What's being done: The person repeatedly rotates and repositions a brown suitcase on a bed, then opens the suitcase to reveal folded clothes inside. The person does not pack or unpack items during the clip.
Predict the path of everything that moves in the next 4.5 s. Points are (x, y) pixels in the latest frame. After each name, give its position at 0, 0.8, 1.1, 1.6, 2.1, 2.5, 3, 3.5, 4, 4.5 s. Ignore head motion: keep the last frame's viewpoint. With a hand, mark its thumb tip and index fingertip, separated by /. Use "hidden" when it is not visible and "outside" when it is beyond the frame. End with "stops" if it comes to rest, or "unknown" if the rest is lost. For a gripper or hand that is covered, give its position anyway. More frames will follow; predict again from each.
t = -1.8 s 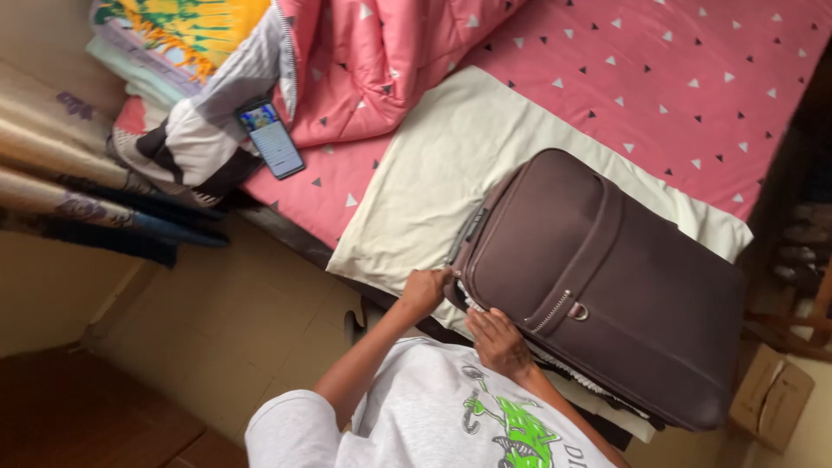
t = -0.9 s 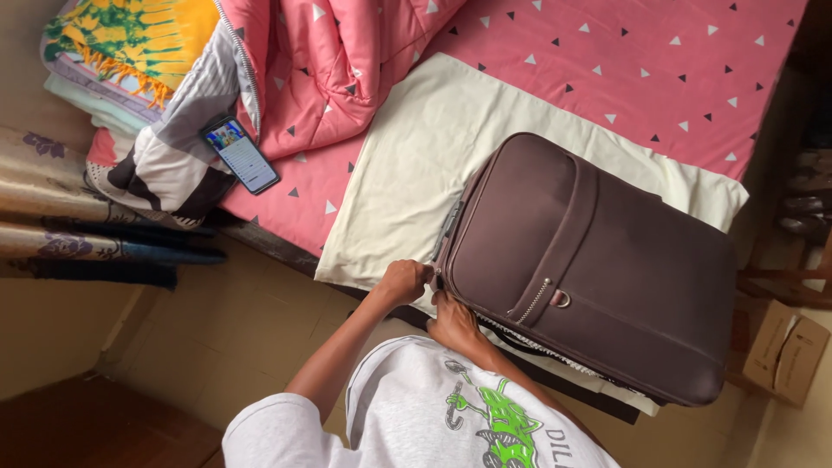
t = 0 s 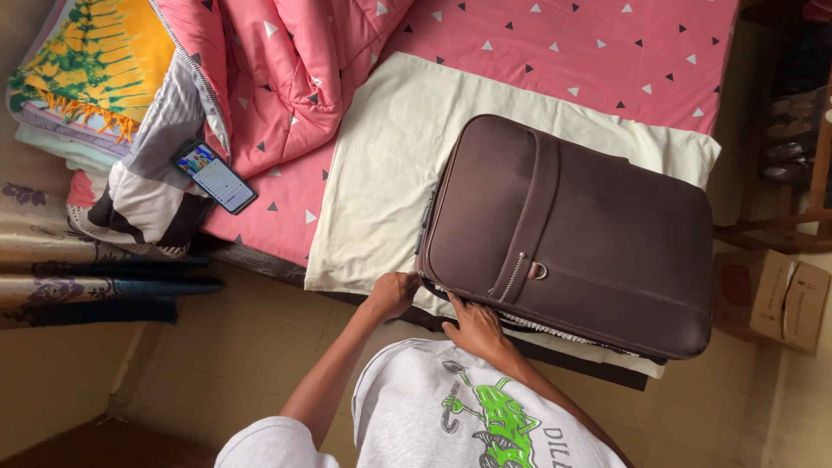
brown wheeled suitcase: (568, 237) (566, 238) (558, 241) (544, 238) (536, 227) (536, 227) (550, 227) (539, 213) (566, 212) (553, 209)
left hand: (419, 284)/(419, 280) (424, 298)/(418, 302) (418, 303)/(413, 304) (462, 329)/(454, 324) (459, 328)/(459, 320) (467, 324)/(467, 317) (585, 304)/(619, 276) (572, 318)/(616, 288) (581, 315)/(616, 287) (606, 330)/(644, 307)
right hand: (446, 327)/(454, 287) (518, 352)/(525, 326) (496, 347)/(513, 321) (501, 342)/(509, 324) (481, 327)/(480, 323) (472, 305)/(461, 303) (471, 308)/(477, 313) (488, 317)/(487, 326) (583, 341)/(611, 332) (564, 323)/(587, 311)

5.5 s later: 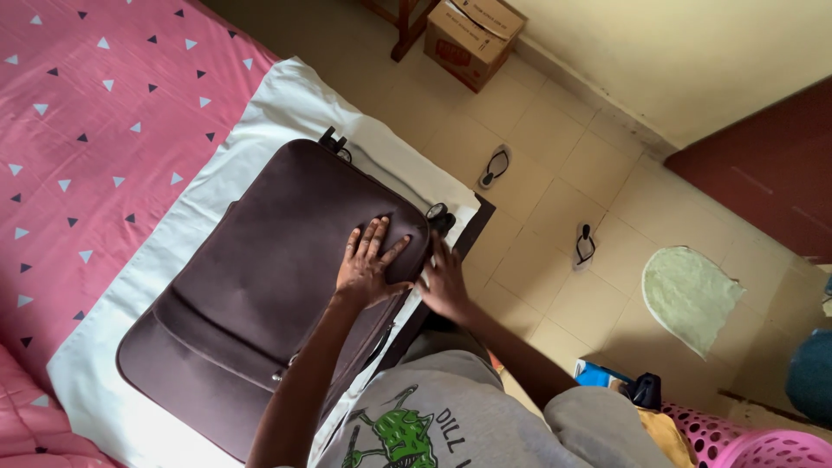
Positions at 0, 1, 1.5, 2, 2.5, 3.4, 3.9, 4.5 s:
right hand: (414, 280)/(423, 242) (421, 325)/(414, 295) (472, 277)/(476, 243) (484, 252)/(510, 236) (424, 312)/(428, 316) (394, 342)/(394, 327) stops

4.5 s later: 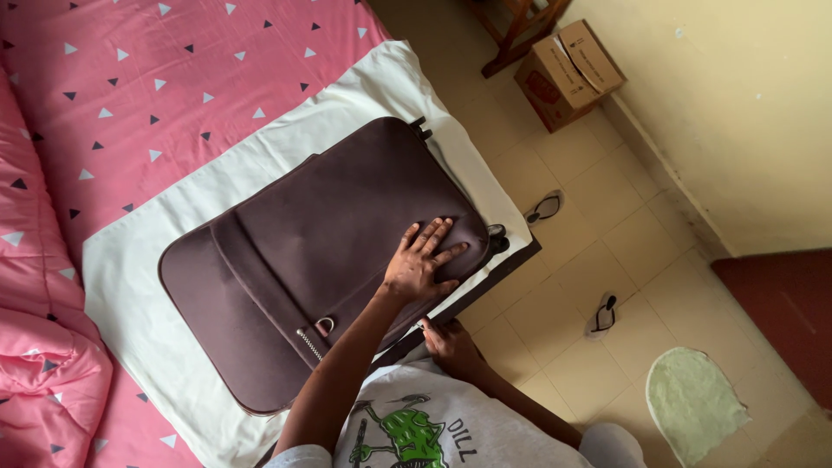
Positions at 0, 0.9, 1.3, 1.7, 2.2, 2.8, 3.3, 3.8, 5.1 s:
left hand: (459, 283)/(464, 243) (453, 272)/(463, 248) (456, 275)/(466, 248) (458, 274)/(468, 248) (457, 274)/(465, 247) (455, 275)/(462, 248) (453, 275)/(461, 248) (453, 276)/(461, 249) (487, 252)/(464, 243)
right hand: (427, 336)/(424, 319) (438, 331)/(438, 309) (452, 308)/(464, 279) (435, 325)/(448, 300) (406, 336)/(414, 340) (415, 339)/(422, 341) (435, 319)/(440, 324) (478, 282)/(478, 283) (486, 275)/(489, 274)

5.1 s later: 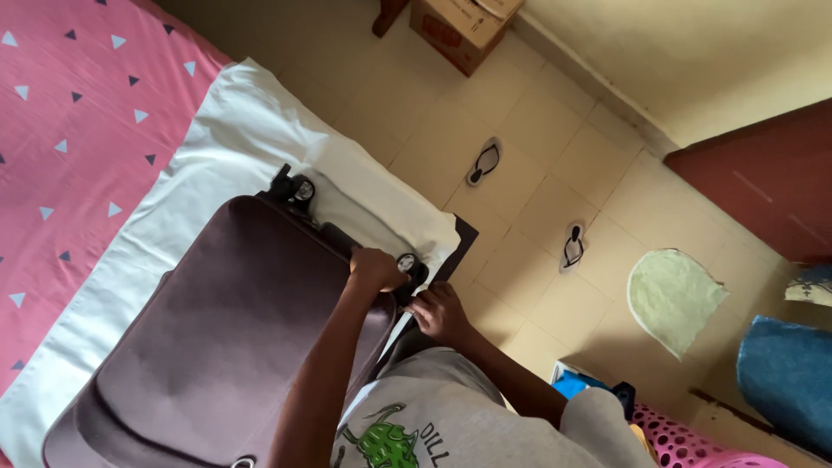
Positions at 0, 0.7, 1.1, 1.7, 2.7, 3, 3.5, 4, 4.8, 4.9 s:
brown wheeled suitcase: (227, 351) (239, 345) (241, 347) (239, 359) (240, 353) (242, 354) (249, 350) (249, 352) (268, 347) (268, 344)
left hand: (408, 279)/(386, 271) (404, 279)/(391, 279) (354, 253)/(339, 239) (311, 244)/(276, 216) (299, 240)/(278, 219) (298, 239)/(277, 219) (297, 237)/(278, 216) (299, 236)/(279, 215) (294, 236)/(284, 221) (298, 238)/(286, 221)
right hand: (411, 309)/(413, 307) (414, 282)/(410, 274) (398, 278)/(398, 271) (357, 245)/(360, 241) (303, 190)/(301, 188) (287, 181)/(281, 182) (260, 199)/(258, 192) (250, 196)/(252, 193) (254, 188)/(258, 185) (254, 180)/(256, 176)

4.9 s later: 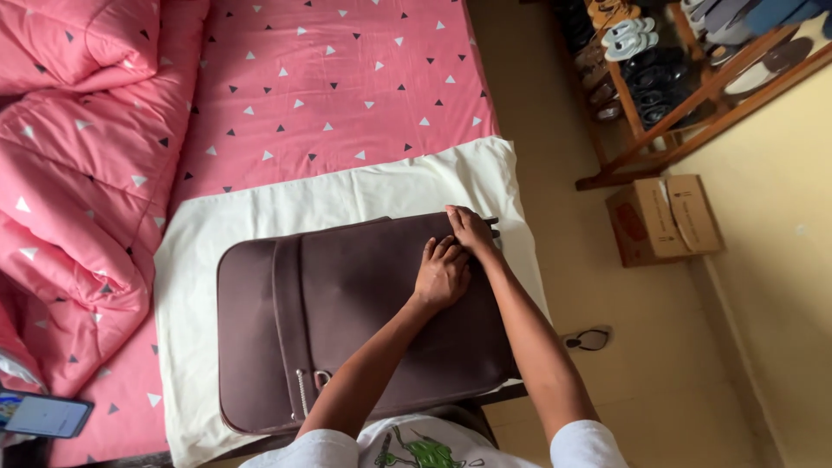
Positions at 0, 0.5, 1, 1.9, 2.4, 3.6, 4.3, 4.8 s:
left hand: (466, 269)/(466, 252) (465, 283)/(466, 263) (384, 284)/(379, 261) (246, 403)/(253, 385) (254, 410)/(259, 393) (273, 296)/(262, 271) (269, 290)/(253, 269) (254, 378)/(257, 365)
right hand: (451, 209)/(448, 206) (458, 214)/(466, 199) (455, 238)/(467, 220) (382, 249)/(385, 235) (370, 250)/(373, 238) (374, 254)/(374, 240) (379, 258)/(385, 240) (495, 317)/(518, 303)

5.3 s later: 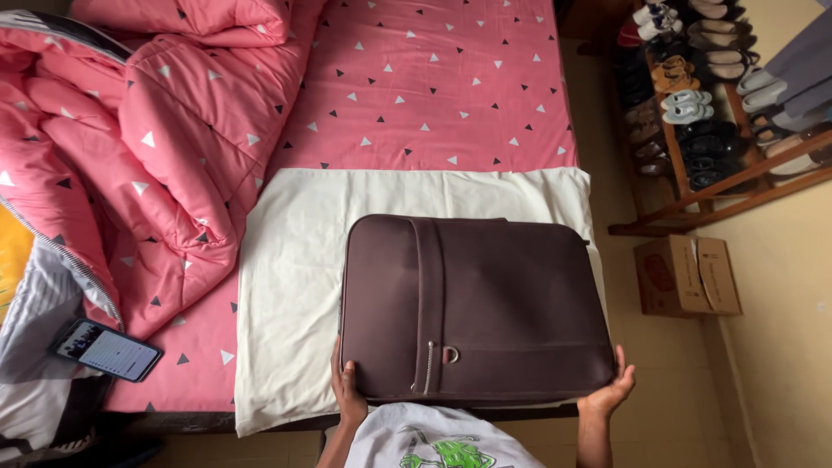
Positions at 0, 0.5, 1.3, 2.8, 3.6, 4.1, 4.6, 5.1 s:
brown wheeled suitcase: (474, 309) (479, 293) (476, 243) (479, 249) (478, 255) (468, 260) (454, 278) (451, 303)
left hand: (347, 361)/(341, 337) (341, 291)/(344, 284) (444, 220)/(428, 193) (439, 226)/(427, 194) (432, 219)/(408, 198) (429, 228)/(400, 207) (425, 264)/(399, 238) (423, 332)/(400, 302)
right hand: (638, 365)/(619, 340) (649, 288)/(645, 287) (624, 176)/(629, 177) (540, 183)/(545, 183) (436, 219)/(438, 199) (433, 233)/(429, 206) (436, 265)/(428, 239) (437, 331)/(434, 305)

